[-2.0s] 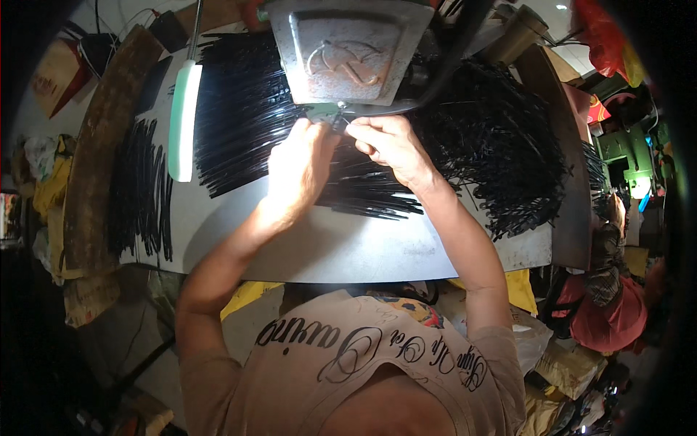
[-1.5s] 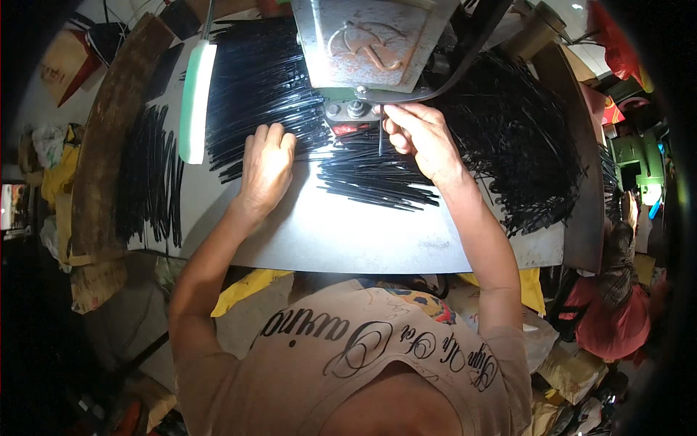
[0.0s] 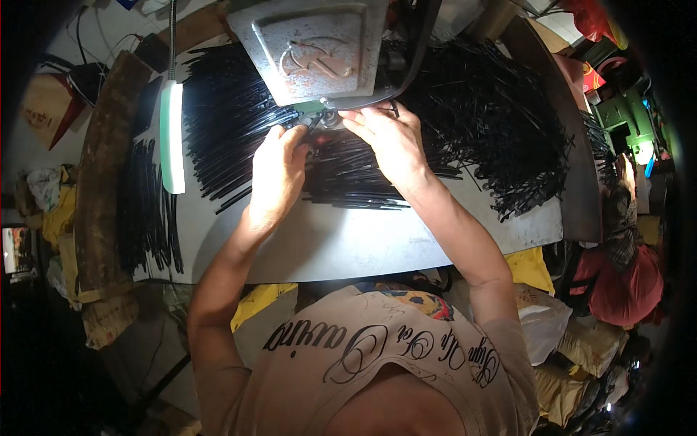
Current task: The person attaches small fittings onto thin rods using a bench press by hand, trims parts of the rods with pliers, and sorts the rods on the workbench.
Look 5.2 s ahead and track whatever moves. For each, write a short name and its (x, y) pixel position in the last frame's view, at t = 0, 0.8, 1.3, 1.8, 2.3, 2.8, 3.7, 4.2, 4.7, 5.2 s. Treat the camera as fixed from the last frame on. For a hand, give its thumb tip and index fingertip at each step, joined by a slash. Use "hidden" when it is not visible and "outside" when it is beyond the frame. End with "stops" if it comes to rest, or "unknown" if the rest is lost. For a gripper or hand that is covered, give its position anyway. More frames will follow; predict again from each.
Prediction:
black folding umbrella rib: (321, 118) (318, 116) (314, 193) (322, 182) (316, 117) (318, 110) (317, 113) (317, 113) (318, 146) (291, 176)
right hand: (370, 106)/(360, 103) (372, 108)/(363, 107) (328, 161)/(334, 168) (346, 137)/(340, 146) (375, 99)/(361, 100) (369, 99)/(357, 98) (371, 103)/(357, 101) (368, 103)/(355, 102) (503, 137)/(501, 127) (480, 131)/(482, 121)

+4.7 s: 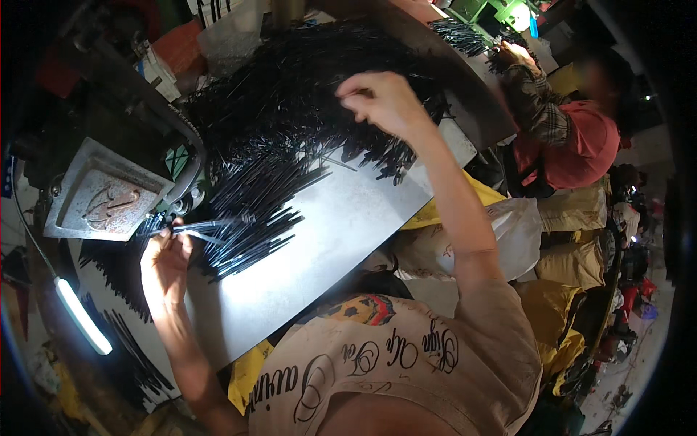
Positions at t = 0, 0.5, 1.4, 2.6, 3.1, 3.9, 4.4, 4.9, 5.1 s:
black folding umbrella rib: (196, 227) (191, 266) (196, 277) (199, 272) (202, 270) (202, 267) (203, 264) (157, 341) (155, 347)
thin black wire rod: hidden hidden (253, 227) (249, 231) (249, 234) (227, 260) (218, 256) (163, 347) (164, 350)
left hand: (163, 229)/(165, 226) (174, 232)/(178, 228) (189, 237)/(182, 221) (194, 229)/(186, 215) (197, 230)/(189, 214) (194, 224)/(197, 235) (193, 220)/(196, 230) (140, 303)/(127, 298) (180, 273)/(173, 270)
right hand: (349, 105)/(343, 97) (318, 118)/(314, 107) (197, 200)/(203, 207) (196, 199)/(202, 208) (195, 203)/(200, 210) (190, 205)/(195, 216) (202, 201)/(207, 210) (307, 138)/(308, 138) (329, 144)/(327, 143)

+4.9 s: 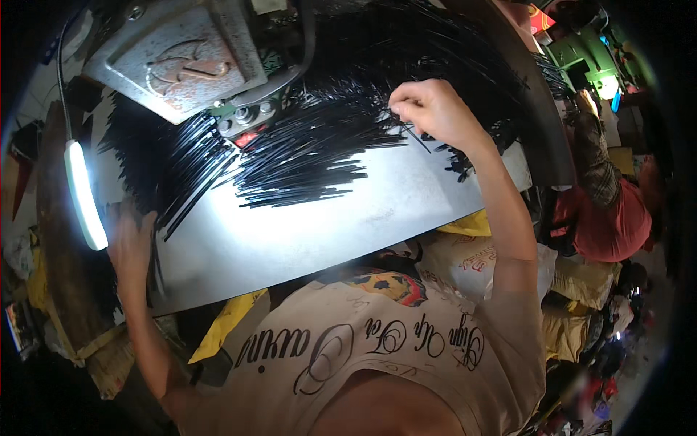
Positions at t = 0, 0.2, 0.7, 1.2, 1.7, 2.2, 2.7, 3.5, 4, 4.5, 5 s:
black folding umbrella rib: (154, 256) (149, 261) (149, 261) (149, 261) (149, 261) (149, 261) (149, 261) (149, 261) (149, 261) (132, 260) hidden
black folding umbrella rib: hidden hidden hidden (320, 115) (320, 119) (264, 130) (238, 119) (239, 117) (246, 121) (344, 107) (342, 131)
left hand: (149, 209)/(136, 200) (209, 190)/(203, 185) (279, 158)/(282, 149) (267, 154)/(267, 150) (269, 163)/(267, 151) (236, 161)/(240, 143) (227, 141)/(228, 132) (230, 140)/(231, 131) (247, 135)/(247, 138) (161, 245)/(151, 237) (136, 221)/(127, 214)
right hand: (395, 103)/(394, 104) (410, 119)/(407, 117) (408, 131)/(405, 127) (382, 101)/(377, 92) (364, 94)/(362, 96) (281, 125)/(283, 132) (283, 94)/(273, 97) (278, 92)/(267, 94) (278, 104)/(268, 107) (334, 109)/(334, 107) (361, 142)/(362, 137)

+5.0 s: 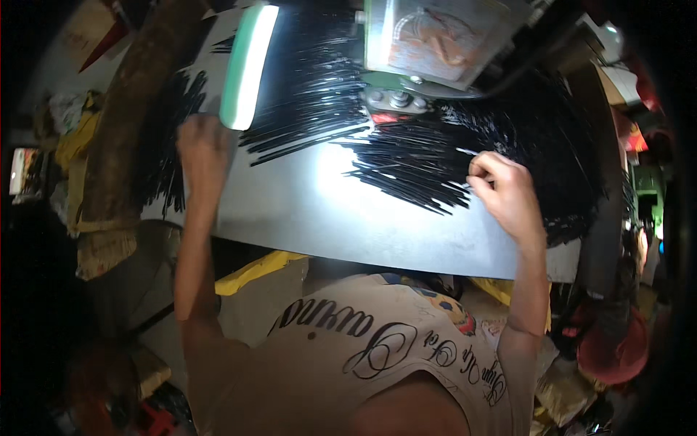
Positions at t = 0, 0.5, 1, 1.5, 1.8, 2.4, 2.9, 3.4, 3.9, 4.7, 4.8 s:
black folding umbrella rib: (470, 159) (468, 163) (420, 130) (414, 120) (414, 119) (343, 136) (383, 109) (391, 91) (392, 92) (388, 102) (401, 101)
left hand: (226, 130)/(221, 120) (320, 134)/(323, 129) (366, 116)/(371, 101) (373, 112)/(375, 101) (372, 112)/(372, 101) (352, 128)/(348, 132) (382, 152)/(388, 125) (372, 85)/(380, 97) (373, 86)/(381, 97) (366, 86)/(372, 98) (358, 85)/(363, 97)
right hand: (481, 177)/(483, 174) (460, 165)/(466, 167) (416, 110)/(415, 127) (410, 105)/(412, 123) (411, 105)/(411, 121) (405, 107)/(407, 123) (441, 103)/(428, 103) (452, 102)/(435, 97) (449, 101)/(431, 94) (468, 130)/(463, 128) (500, 152)/(500, 141)

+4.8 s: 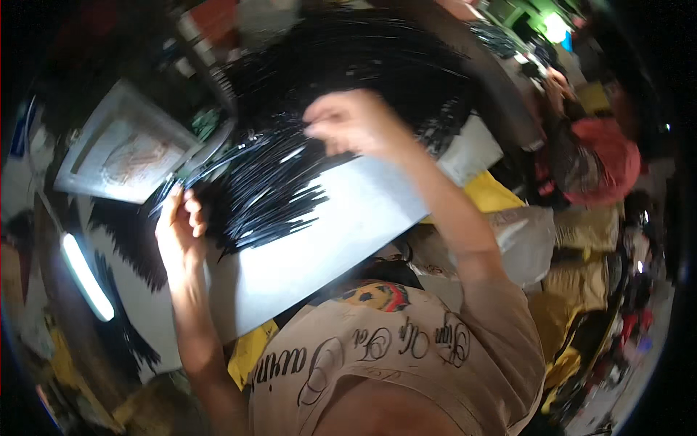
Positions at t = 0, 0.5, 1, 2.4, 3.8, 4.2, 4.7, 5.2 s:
black folding umbrella rib: (212, 167) (216, 173) (218, 171) (211, 247) (215, 243) (214, 240) (221, 233) (209, 239)
thin black wire rod: hidden hidden hidden (263, 203) (261, 211) (242, 234) (222, 233) (219, 252)
left hand: (174, 188)/(185, 192) (187, 185)/(195, 192) (188, 182)/(193, 195) (205, 198)/(204, 194) (208, 198)/(207, 195) (208, 201)/(211, 209) (210, 189)/(211, 197) (200, 196)/(204, 211)
right hand: (312, 129)/(311, 117) (405, 96)/(403, 87) (403, 89)/(406, 85) (213, 167)/(221, 175) (214, 169)/(222, 178) (215, 178)/(218, 188) (207, 174)/(213, 186) (272, 116)/(274, 121)

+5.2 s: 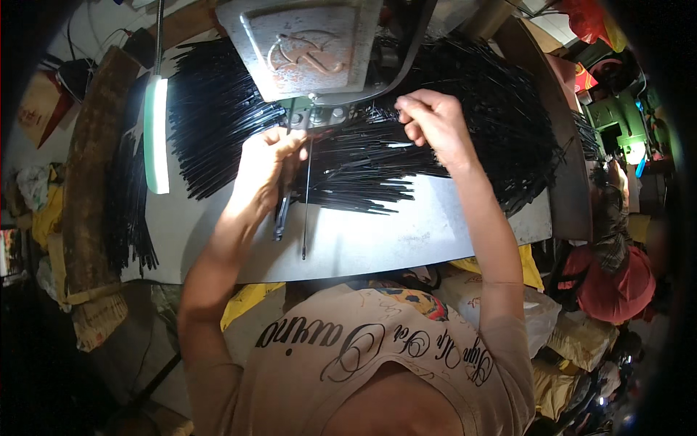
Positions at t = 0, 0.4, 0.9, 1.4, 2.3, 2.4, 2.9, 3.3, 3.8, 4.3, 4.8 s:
black folding umbrella rib: (285, 177) (222, 200) (266, 205) (282, 173) (166, 194) (144, 201) hidden hidden hidden hidden hidden
thin black wire rod: (307, 191) (236, 202) (285, 214) (295, 164) (336, 174) (337, 171) (337, 171) hidden hidden hidden hidden
black folding umbrella rib: hidden hidden hidden hidden hidden hidden hidden (347, 137) (311, 119) (309, 120) (309, 113)
left hand: (299, 133)/(295, 148) (235, 175)/(233, 184) (287, 179)/(283, 191) (285, 183)/(281, 180) (169, 200)/(168, 194) (150, 203)/(145, 195) (304, 199)/(304, 185) (298, 173)/(294, 170) (290, 132)/(290, 127) (271, 136)/(273, 128) (296, 135)/(295, 123)
right hand: (401, 101)/(398, 107) (409, 116)/(408, 124) (327, 156)/(322, 159) (313, 159)/(302, 156) (370, 160)/(364, 159) (410, 137)/(408, 133) (421, 122)/(423, 125) (391, 118)/(395, 116) (350, 106)/(342, 106) (366, 101)/(355, 101) (363, 102)/(352, 100)

